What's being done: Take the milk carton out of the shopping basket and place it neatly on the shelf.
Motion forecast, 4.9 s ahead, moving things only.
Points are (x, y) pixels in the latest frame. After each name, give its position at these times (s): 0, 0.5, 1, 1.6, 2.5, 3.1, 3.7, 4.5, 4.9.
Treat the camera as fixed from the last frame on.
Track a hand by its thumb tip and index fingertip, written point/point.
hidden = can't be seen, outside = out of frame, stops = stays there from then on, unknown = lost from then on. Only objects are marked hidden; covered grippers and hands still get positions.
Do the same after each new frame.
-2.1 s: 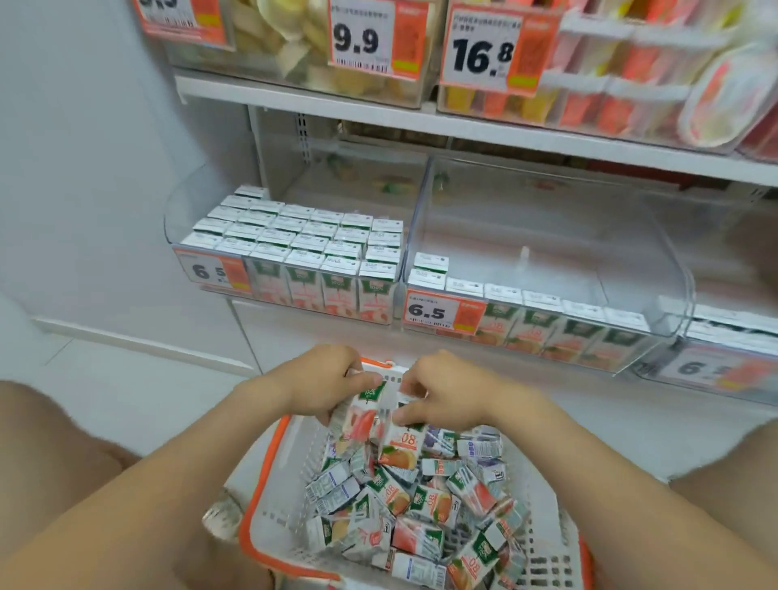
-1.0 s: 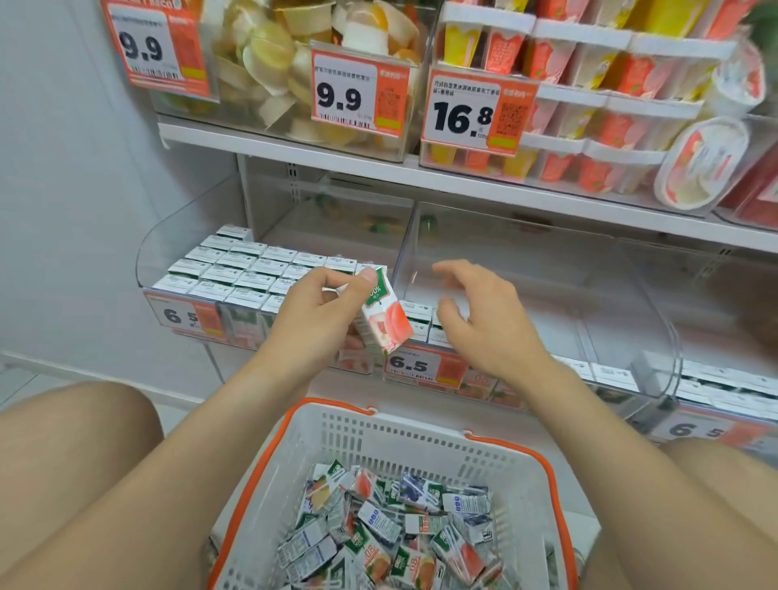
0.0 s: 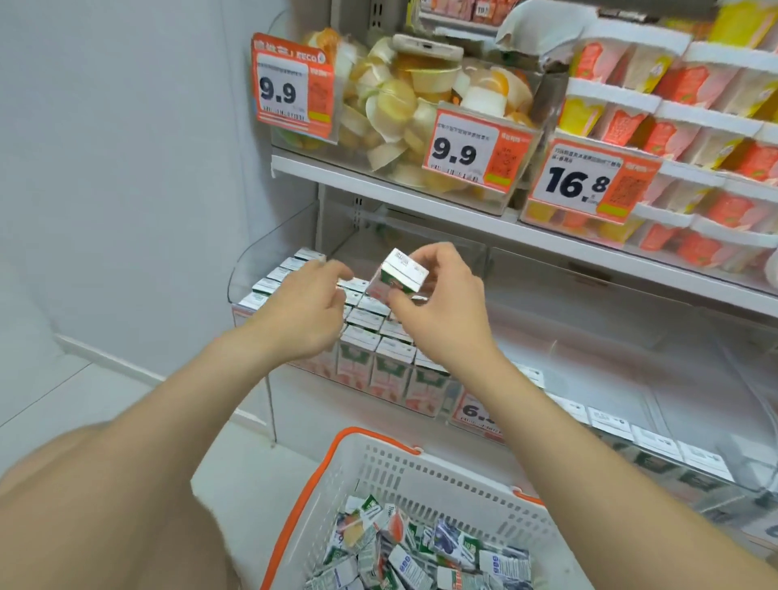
pink peach drink carton: (396, 277) (334, 255) (333, 265) stops
purple grape drink carton: hidden hidden hidden hidden outside (383, 528) (493, 427) (576, 395) (687, 426)
orange drink carton: hidden hidden hidden hidden outside (422, 535) (580, 408) hidden hidden
left hand: (342, 286)/(348, 272) (349, 314)/(323, 292) (344, 307)/(319, 301) (352, 519)/(346, 532) outside (395, 490)/(397, 500) (522, 385)/(500, 392) (585, 369)/(574, 342) (704, 401)/(687, 376)
right hand: (385, 287)/(406, 266) (335, 260)/(341, 250) (348, 264)/(341, 239) (424, 547)/(418, 558) outside/(381, 587) (424, 502)/(422, 501) (580, 370)/(601, 377) (597, 363)/(576, 334) (698, 425)/(706, 385)

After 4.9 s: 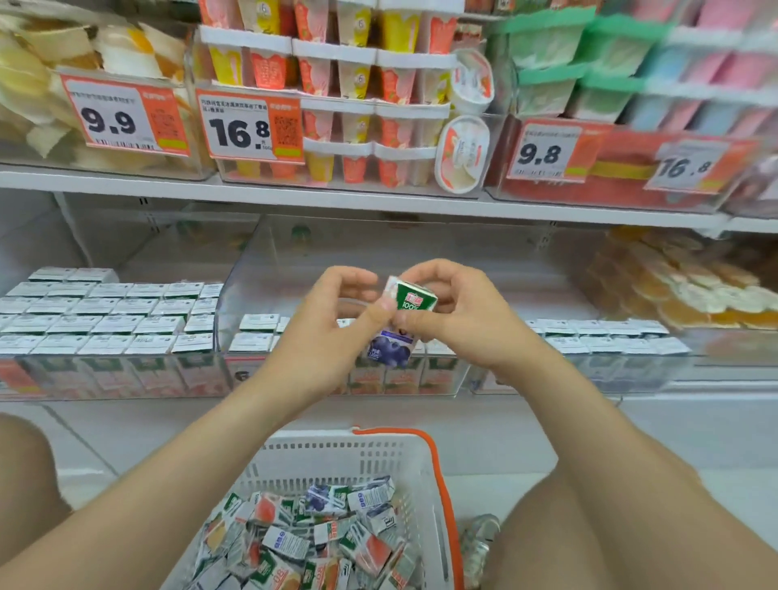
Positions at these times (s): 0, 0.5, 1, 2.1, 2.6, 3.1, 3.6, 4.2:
purple grape drink carton: (400, 324) (538, 277) (487, 312) hidden (490, 307) stops
orange drink carton: outside outside outside outside outside outside (366, 558) (351, 489)
orange drink carton: hidden hidden hidden hidden outside (315, 582) (320, 583) (310, 500)
left hand: (388, 299)/(380, 282) (511, 345)/(479, 295) (498, 356)/(476, 302) (318, 583)/(325, 579) outside/(328, 562) (287, 581)/(310, 553) outside/(307, 571) (321, 475)/(322, 465)
right hand: (396, 320)/(401, 285) (546, 276)/(555, 252) (510, 313)/(486, 305) (380, 555)/(384, 559) outside outside (363, 568)/(361, 516) (339, 475)/(340, 447)

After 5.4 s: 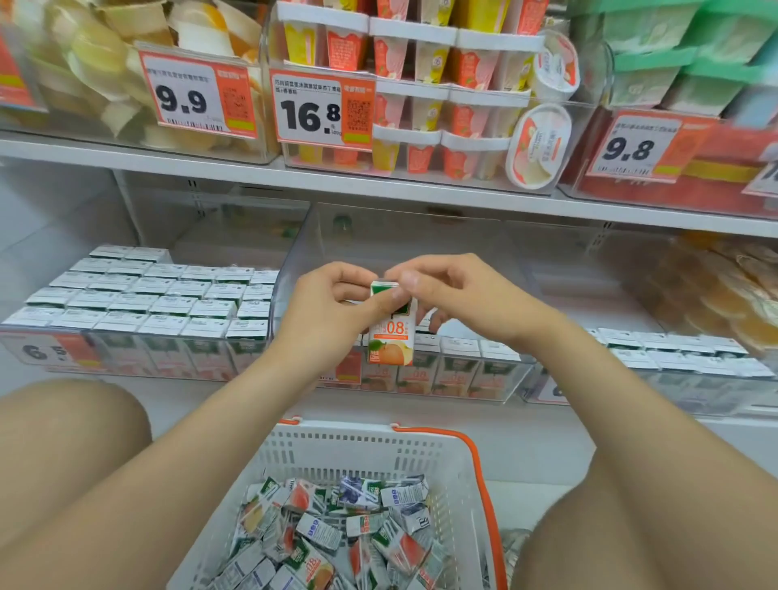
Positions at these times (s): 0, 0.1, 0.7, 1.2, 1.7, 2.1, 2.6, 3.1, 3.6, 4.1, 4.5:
orange drink carton: (391, 324) (405, 322) (454, 326) stops
pink peach drink carton: outside outside outside outside outside outside outside (338, 509) (346, 459) (420, 408) (524, 342)
purple grape drink carton: hidden hidden hidden hidden hidden hidden (414, 509) (387, 498) (384, 454) (488, 413) (622, 328)
left hand: (402, 289)/(377, 282) (410, 282)/(394, 283) (422, 356)/(427, 324) (406, 427)/(394, 426) (337, 578)/(342, 571) outside outside (334, 509)/(337, 509) (384, 442)/(357, 430) (419, 382)/(425, 381) (518, 320)/(516, 302)
right hand: (401, 280)/(388, 282) (410, 321)/(401, 298) (455, 323)/(452, 320) (422, 420)/(426, 442) (434, 512)/(427, 521) (404, 520)/(416, 503) (398, 516)/(418, 494) (397, 482)/(403, 495) (368, 460)/(366, 455) (454, 378)/(462, 383) (598, 300)/(603, 283)

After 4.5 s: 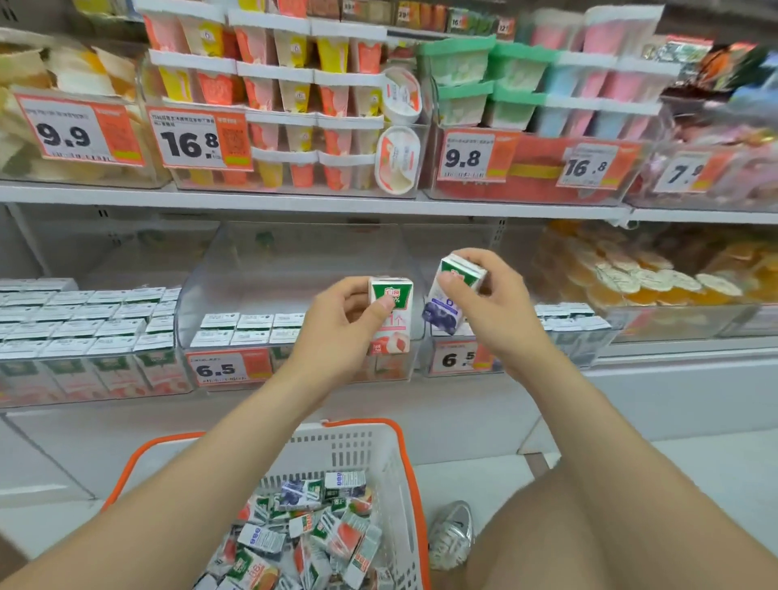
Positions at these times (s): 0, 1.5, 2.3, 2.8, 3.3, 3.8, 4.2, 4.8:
pink peach drink carton: (390, 315) (267, 302) (79, 254) (78, 282) (87, 283) stops
orange drink carton: hidden hidden hidden hidden hidden (190, 510) (200, 503) (205, 488)
purple grape drink carton: (300, 494) (300, 494) (300, 494) (300, 494) (300, 494) (300, 494) (286, 493) (271, 487)
left hand: (385, 299)/(386, 285) (256, 276)/(272, 274) (68, 318)/(61, 302) (64, 323)/(59, 321) (119, 426)/(118, 434) (158, 535)/(178, 523) (179, 552)/(224, 488) (217, 478)/(199, 478)
right hand: (445, 276)/(448, 262) (270, 279)/(281, 270) (90, 262)/(89, 238) (89, 281)/(102, 281) (117, 412)/(132, 428) (294, 474)/(287, 475) (300, 512)/(277, 493) (270, 474)/(283, 466)

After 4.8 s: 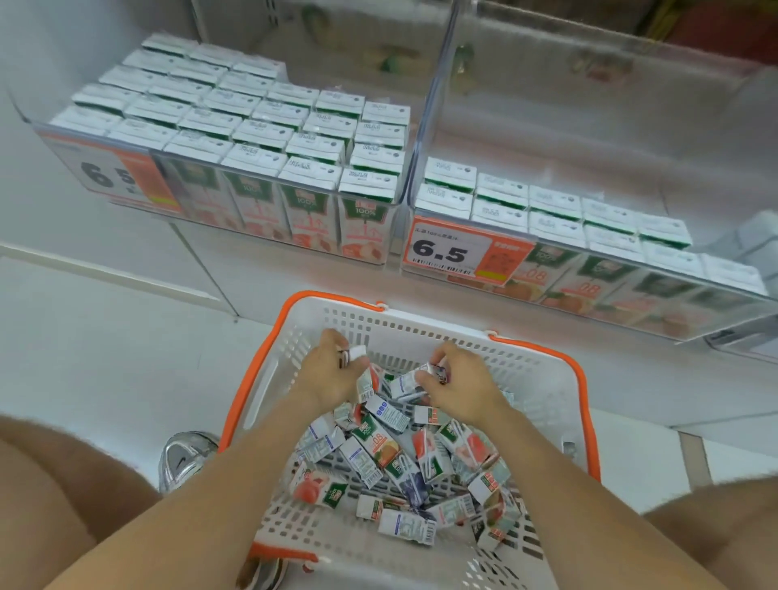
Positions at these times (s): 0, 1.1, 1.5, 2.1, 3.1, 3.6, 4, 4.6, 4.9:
orange drink carton: (354, 361) (639, 320) outside outside outside (714, 243) (727, 241) stops
purple grape drink carton: (417, 382) outside outside outside outside stops
left hand: (365, 355)/(345, 347) (736, 275)/(680, 249) outside outside (699, 208)/(704, 196) (669, 270)/(686, 226) (597, 272)/(627, 279) (361, 437)/(373, 436) (310, 478)/(328, 457)
right hand: (420, 370)/(433, 365) outside outside outside outside (776, 250)/(763, 250) (696, 337)/(658, 337) (441, 474)/(439, 462) (423, 519)/(375, 500)

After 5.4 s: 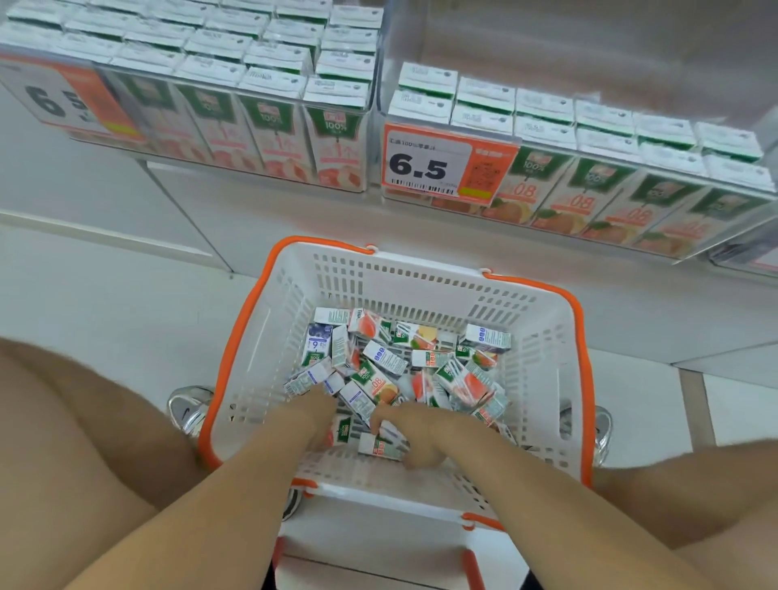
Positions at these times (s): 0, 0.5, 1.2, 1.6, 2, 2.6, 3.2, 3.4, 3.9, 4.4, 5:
pink peach drink carton: (334, 431) (370, 353) (512, 247) outside outside outside outside outside outside outside outside
purple grape drink carton: (393, 435) (438, 346) (627, 225) outside outside outside outside outside hidden hidden hidden
left hand: (326, 431)/(323, 412) (368, 384)/(366, 349) (539, 192)/(526, 203) outside outside outside outside outside outside (244, 29)/outside (234, 33)/(214, 22)
right hand: (413, 459)/(378, 429) (435, 354)/(434, 311) (600, 202)/(593, 146) outside outside outside outside outside outside outside outside

